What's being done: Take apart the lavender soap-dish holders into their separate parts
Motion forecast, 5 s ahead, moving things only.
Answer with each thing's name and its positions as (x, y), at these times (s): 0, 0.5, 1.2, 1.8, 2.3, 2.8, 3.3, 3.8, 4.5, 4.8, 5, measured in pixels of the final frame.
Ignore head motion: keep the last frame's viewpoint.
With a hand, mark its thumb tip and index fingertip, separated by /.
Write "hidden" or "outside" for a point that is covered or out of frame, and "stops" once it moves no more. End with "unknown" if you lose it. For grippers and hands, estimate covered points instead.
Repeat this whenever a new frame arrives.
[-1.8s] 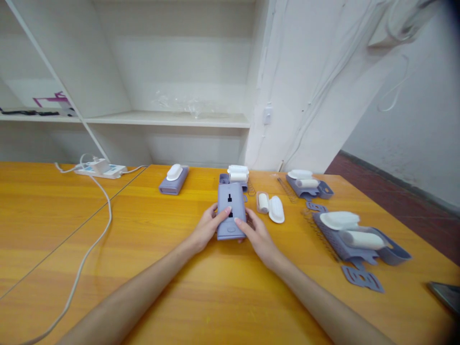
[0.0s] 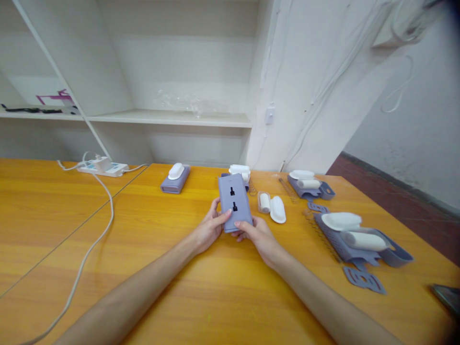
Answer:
lavender holder body with keyhole slots: (234, 198) (233, 198) (227, 200) (226, 198) (219, 194) (217, 193) (223, 194) (225, 195) (202, 189) (218, 194) (222, 200)
lavender end cap: (238, 225) (240, 224) (237, 226) (236, 230) (235, 229) (236, 228) (238, 226) (238, 226) (263, 224) (260, 217) (258, 216)
metal coil spring: hidden hidden hidden hidden hidden hidden hidden hidden (253, 199) (254, 191) (255, 188)
lavender slotted plate: hidden hidden hidden hidden hidden hidden hidden hidden (240, 179) (253, 171) (255, 169)
left hand: (231, 210)/(229, 200) (233, 212)/(229, 201) (230, 211)/(232, 200) (227, 206)/(232, 203) (220, 200)/(225, 197) (217, 199)/(223, 197) (221, 202)/(226, 198) (223, 204)/(228, 199) (207, 192)/(206, 194) (217, 197)/(215, 202) (223, 201)/(213, 198)
right hand: (236, 221)/(232, 220) (238, 220)/(235, 216) (234, 224)/(233, 218) (233, 232)/(233, 224) (233, 232)/(235, 227) (233, 231)/(236, 227) (235, 227)/(236, 222) (234, 228)/(235, 223) (265, 223)/(271, 211) (259, 218)/(271, 209) (257, 218)/(268, 209)

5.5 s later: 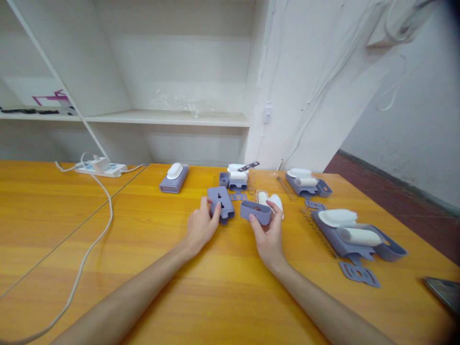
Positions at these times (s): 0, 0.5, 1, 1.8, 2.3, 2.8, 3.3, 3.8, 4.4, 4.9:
lavender end cap: (256, 212) (255, 210) (255, 209) (254, 209) (247, 219) (248, 221) (244, 214) (247, 217) (246, 213) (248, 216)
metal coil spring: (252, 186) (252, 184) (253, 184) (263, 189) (257, 188) (250, 187) (233, 180) (224, 155) hidden hidden
lavender slotted plate: (249, 166) (250, 165) (253, 166) (273, 175) (222, 219) (258, 172) (226, 165) (229, 136) (238, 172) (243, 195)
left hand: (221, 207)/(215, 205) (233, 229)/(226, 234) (234, 232)/(226, 236) (234, 235)/(227, 238) (243, 218)/(245, 201) (254, 206)/(242, 203) (249, 196)/(244, 189) (222, 167)/(219, 165) (224, 200)/(225, 193) (219, 209)/(220, 203)
right hand: (253, 215)/(266, 203) (251, 213)/(259, 203) (251, 213)/(258, 203) (251, 213)/(258, 203) (239, 226)/(242, 210) (239, 226)/(245, 212) (239, 220)/(244, 213) (242, 221)/(253, 209) (243, 223)/(250, 231) (228, 249)/(235, 256)

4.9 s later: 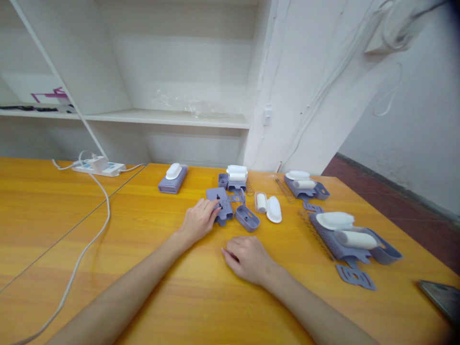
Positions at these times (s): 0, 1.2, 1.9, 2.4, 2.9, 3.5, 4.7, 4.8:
lavender slotted plate: (242, 196) (256, 211) (257, 211) (260, 201) (252, 204) stops
left hand: (218, 210)/(219, 204) (220, 216)/(219, 214) (221, 218)/(220, 212) (215, 202)/(216, 205) (217, 205)/(214, 204) (218, 207)/(214, 207) (224, 211)/(218, 195) (225, 212)/(224, 199)
right hand: (226, 251)/(233, 258) (258, 205)/(255, 211) (259, 205)/(254, 203) (258, 207)/(263, 192) (238, 243)/(242, 253) (227, 259)/(233, 264) (239, 241)/(237, 236) (239, 240)/(238, 230)

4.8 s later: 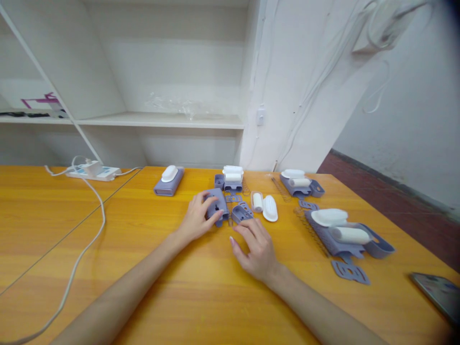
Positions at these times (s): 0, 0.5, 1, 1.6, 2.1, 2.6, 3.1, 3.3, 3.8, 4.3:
lavender holder body with keyhole slots: (216, 204) (179, 215) (136, 232) stops
white oval cover: (270, 208) (270, 208) (270, 208) (270, 208) (270, 208) (274, 211) (278, 205) (257, 196) (149, 211) (141, 212)
left hand: (221, 213)/(219, 200) (183, 231)/(180, 218) (125, 251)/(138, 224) (209, 223)/(212, 208) (260, 228)/(260, 209) (275, 226)/(277, 201) (281, 217)/(283, 194) (262, 205)/(256, 185) (160, 206)/(136, 211) (239, 216)/(231, 199)
right hand: (234, 240)/(233, 230) (232, 237)/(231, 225) (233, 236)/(231, 224) (229, 253)/(230, 257) (230, 253)/(231, 257) stops

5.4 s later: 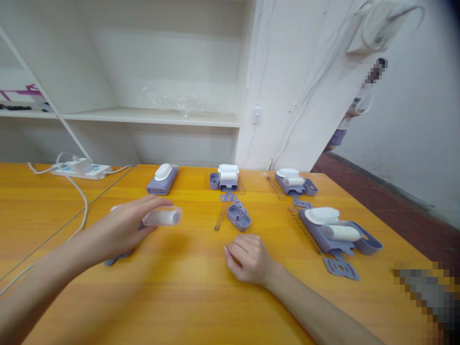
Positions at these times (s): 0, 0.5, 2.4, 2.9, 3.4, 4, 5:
lavender end cap: (239, 218) (239, 218) (84, 204) hidden hidden (92, 233) (92, 233)
lavender slotted plate: (228, 197) (228, 197) (228, 197) (228, 197) (228, 197) (228, 197) (162, 251)
white roller in clear cover: (162, 218) (112, 230) stops
left hand: (162, 219)/(171, 208) (108, 236)/(126, 217) (122, 203)/(117, 191) unknown
right hand: (228, 251)/(231, 258) (228, 250)/(231, 258) (233, 240)/(228, 227) (234, 232)/(230, 221) (235, 233)/(230, 222) (234, 234)/(228, 224) (234, 235)/(227, 228)

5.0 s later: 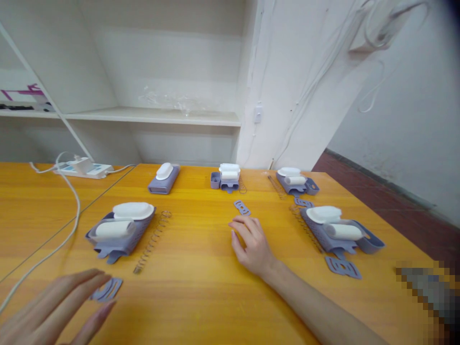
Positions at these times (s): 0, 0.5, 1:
lavender slotted plate: (242, 208) (242, 208) (233, 209)
lavender slotted plate: (143, 261) (115, 289) (115, 289)
lavender holder with white oval top: (163, 177) (170, 176) (185, 190)
right hand: (236, 234)/(230, 227) (236, 233)/(230, 226) (233, 226)/(232, 214)

